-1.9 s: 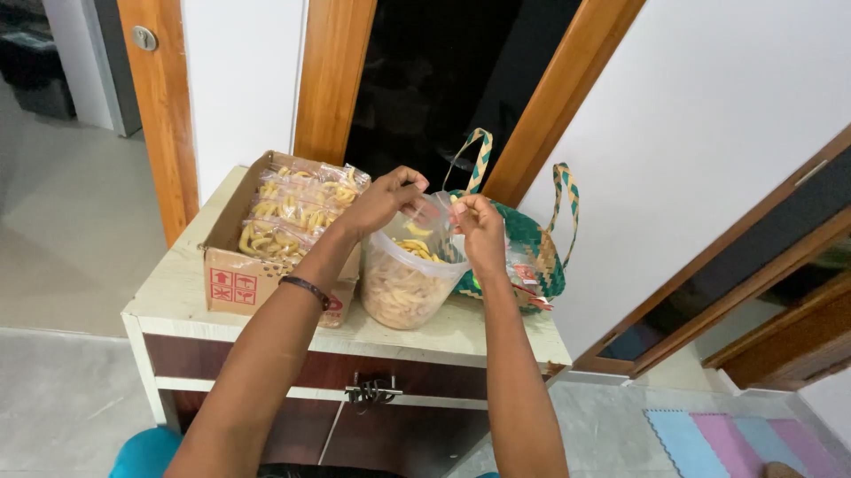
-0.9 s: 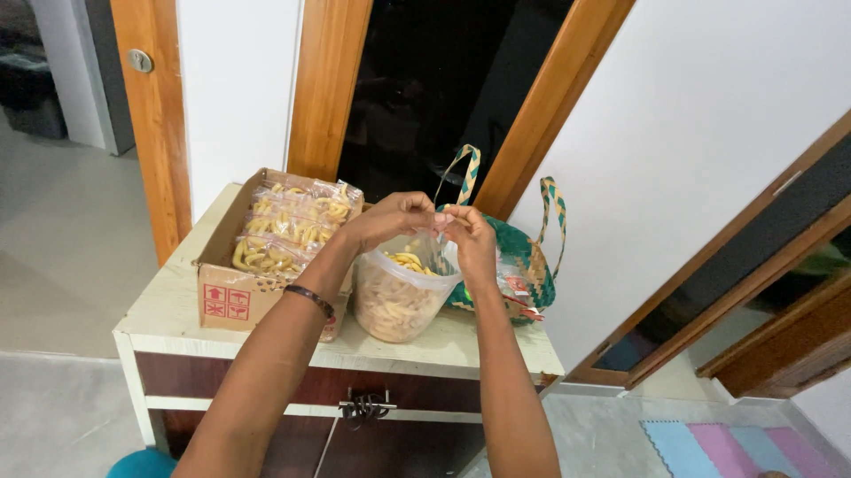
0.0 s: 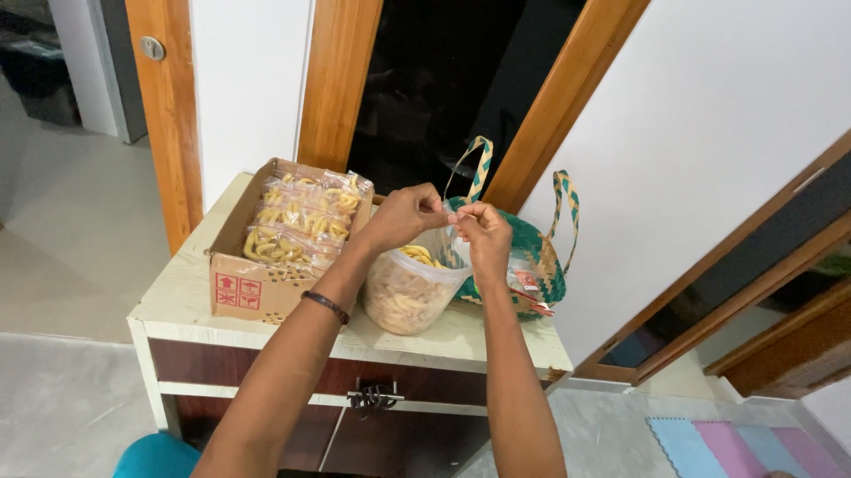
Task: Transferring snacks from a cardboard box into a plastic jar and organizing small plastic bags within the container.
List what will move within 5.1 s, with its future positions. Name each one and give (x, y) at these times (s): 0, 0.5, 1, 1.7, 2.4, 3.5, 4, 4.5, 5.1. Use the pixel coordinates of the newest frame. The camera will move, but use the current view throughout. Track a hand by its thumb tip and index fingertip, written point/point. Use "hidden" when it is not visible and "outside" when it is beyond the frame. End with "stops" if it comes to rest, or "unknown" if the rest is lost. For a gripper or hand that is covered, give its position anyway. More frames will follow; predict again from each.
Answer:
small clear zip bag: (443, 231) (443, 229) (442, 230) (442, 226) (434, 220) (442, 214) stops
curved yellow snack piece: hidden hidden hidden hidden hidden (439, 210) (433, 209) (434, 217) (430, 225)
left hand: (455, 221)/(441, 216) (455, 219)/(441, 215) (458, 221)/(447, 218) (445, 217)/(450, 213) (437, 203)/(444, 201) (437, 219)/(444, 198) (441, 226)/(446, 204) (442, 204)/(448, 206) (441, 215)/(445, 208)

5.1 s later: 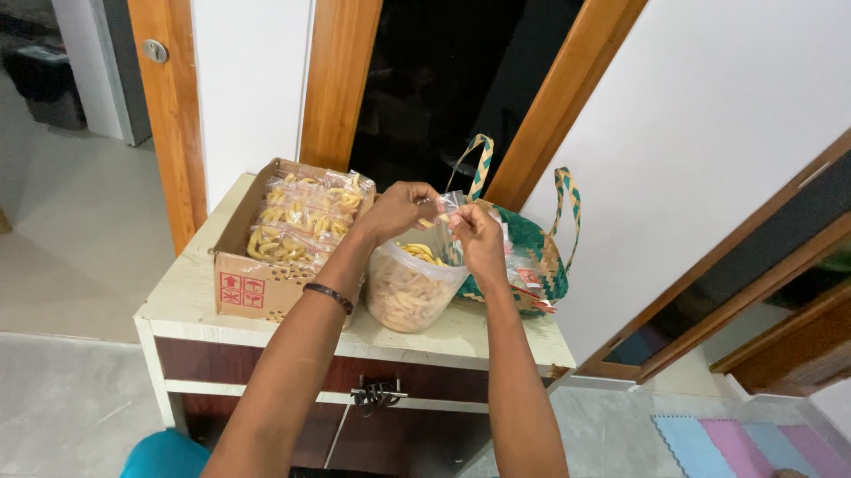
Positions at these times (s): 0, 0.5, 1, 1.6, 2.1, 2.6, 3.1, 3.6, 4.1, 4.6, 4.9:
left hand: (440, 212)/(445, 205) (445, 219)/(449, 213) (447, 221)/(444, 216) (445, 223)/(446, 197) (455, 227)/(454, 204) (447, 224)/(450, 200) (438, 212)/(437, 181) (437, 211)/(438, 180) (440, 223)/(443, 188) (447, 226)/(449, 192) (443, 226)/(451, 191)
right hand: (454, 216)/(449, 217) (450, 226)/(447, 218) (449, 226)/(446, 217) (453, 220)/(449, 223) (456, 219)/(449, 223) (467, 218)/(453, 216) (440, 270)/(436, 272) (439, 249)/(438, 252) (457, 191)/(457, 198) (440, 199)/(438, 198) (442, 207)/(439, 202)

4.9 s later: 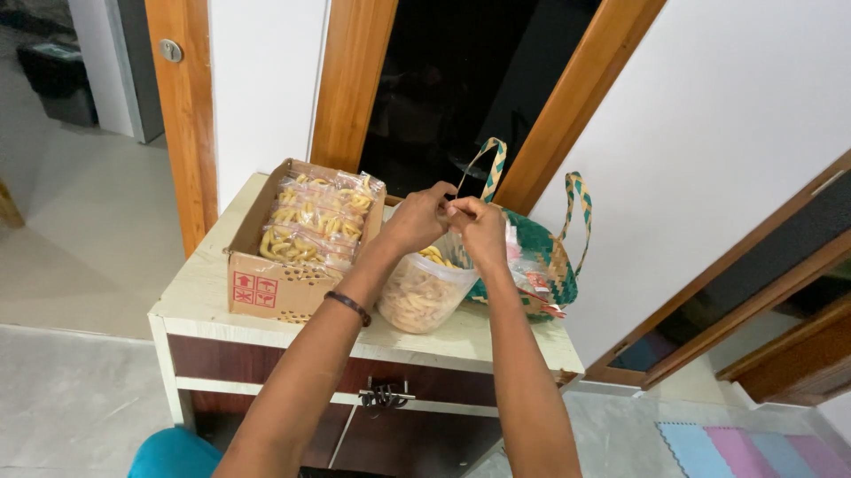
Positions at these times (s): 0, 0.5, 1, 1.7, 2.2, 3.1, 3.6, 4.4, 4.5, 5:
curved yellow snack piece: hidden hidden hidden hidden hidden (455, 206) (451, 209) (440, 209) stops
left hand: (450, 228)/(459, 193) (448, 216)/(439, 212) (446, 210)/(436, 221) (440, 210)/(434, 222) (455, 215)/(447, 213) (453, 215)/(451, 221) (447, 220)/(447, 212) stops
right hand: (450, 209)/(447, 204) (456, 206)/(453, 199) (449, 208)/(451, 200) (436, 228)/(438, 220) (450, 218)/(451, 212) (465, 205)/(460, 196) (464, 203)/(460, 201) (451, 213)/(449, 205) stops

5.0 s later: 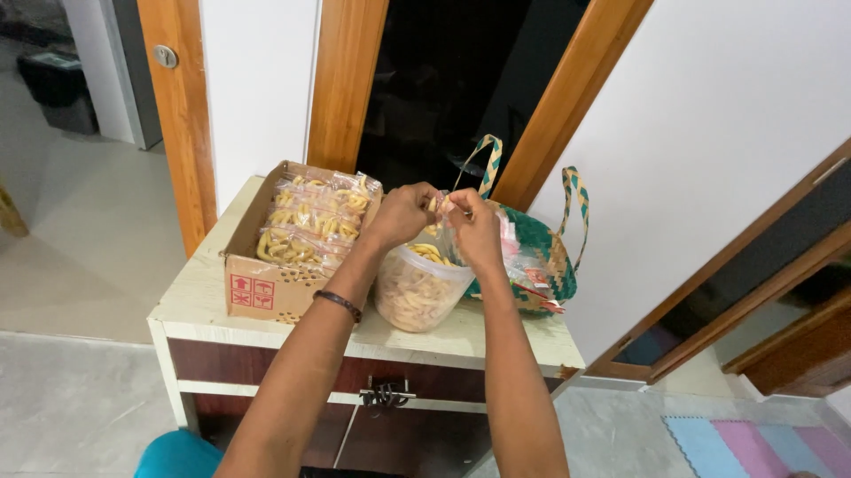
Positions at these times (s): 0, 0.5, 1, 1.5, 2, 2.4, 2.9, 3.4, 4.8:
small clear zip bag: (437, 214) (438, 213) (442, 211) (451, 200) (449, 199) (449, 199) (449, 200) (446, 202) (443, 207)
curved yellow snack piece: (435, 204) (438, 206) (446, 204) (451, 199) (453, 198) (456, 196) (455, 199) (450, 200) hidden
left hand: (440, 220)/(442, 207) (439, 210)/(442, 205) (442, 214)/(441, 205) (450, 220)/(444, 217) (447, 220)/(445, 218) (445, 215)/(445, 215) (447, 211)/(448, 212) (445, 212)/(447, 213) (454, 224)/(437, 227)
right hand: (446, 208)/(444, 202) (447, 200)/(451, 201) (452, 205)/(452, 202) (462, 198)/(460, 195) (468, 197)/(462, 195) (471, 196)/(465, 195) (469, 199)/(468, 196) (465, 195)/(458, 188) (455, 201)/(449, 202)

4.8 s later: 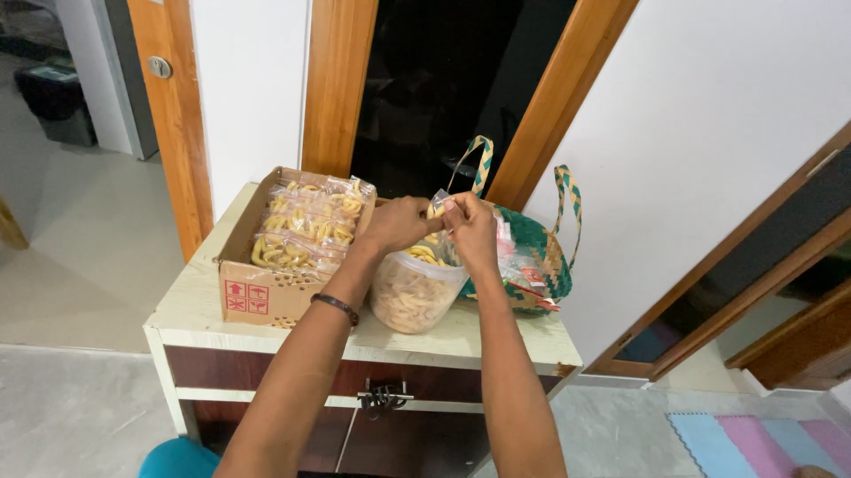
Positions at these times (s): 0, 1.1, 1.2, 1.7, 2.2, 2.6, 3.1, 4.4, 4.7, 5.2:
left hand: (448, 226)/(431, 229) (440, 231)/(428, 232) (440, 232)/(430, 233) (440, 232)/(434, 225) (433, 224)/(433, 219) (432, 215)/(430, 211) (427, 203)/(430, 203) (426, 203)/(431, 205) (427, 205)/(432, 203) (431, 207)/(434, 209)
right hand: (448, 203)/(442, 203) (452, 206)/(442, 214) (451, 208)/(443, 216) (444, 206)/(441, 210) (449, 204)/(444, 206) (451, 202)/(442, 201) (448, 210)/(443, 200) (431, 208)/(434, 209) (443, 208)/(445, 207) (441, 209)/(445, 191)

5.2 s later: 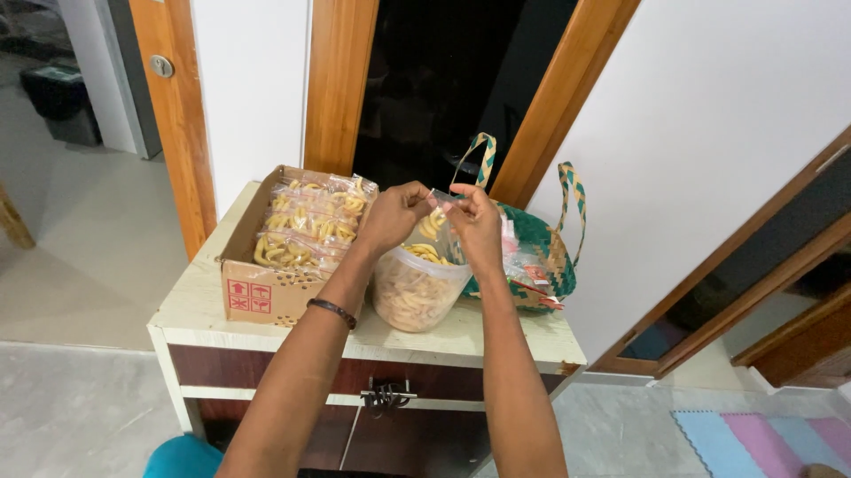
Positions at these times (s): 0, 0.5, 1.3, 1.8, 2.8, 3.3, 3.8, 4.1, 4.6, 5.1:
small clear zip bag: (435, 215) (432, 216) (337, 166) (329, 185) (353, 198) stops
left hand: (434, 204)/(437, 206) (431, 203)/(434, 204) (336, 159)/(335, 156) (318, 183)/(325, 178) (346, 189)/(349, 194) (347, 176)/(351, 177) (432, 263)/(428, 252) (438, 280)/(440, 268) (437, 269)/(440, 262) (442, 268)/(443, 261)
right hand: (444, 207)/(448, 189) (454, 209)/(455, 188) (411, 255)/(403, 249) (409, 270)/(398, 267) (412, 265)/(402, 258) (419, 248)/(405, 247) (467, 202)/(459, 191) (488, 201)/(484, 187) (508, 242)/(500, 233) (505, 237)/(488, 233)

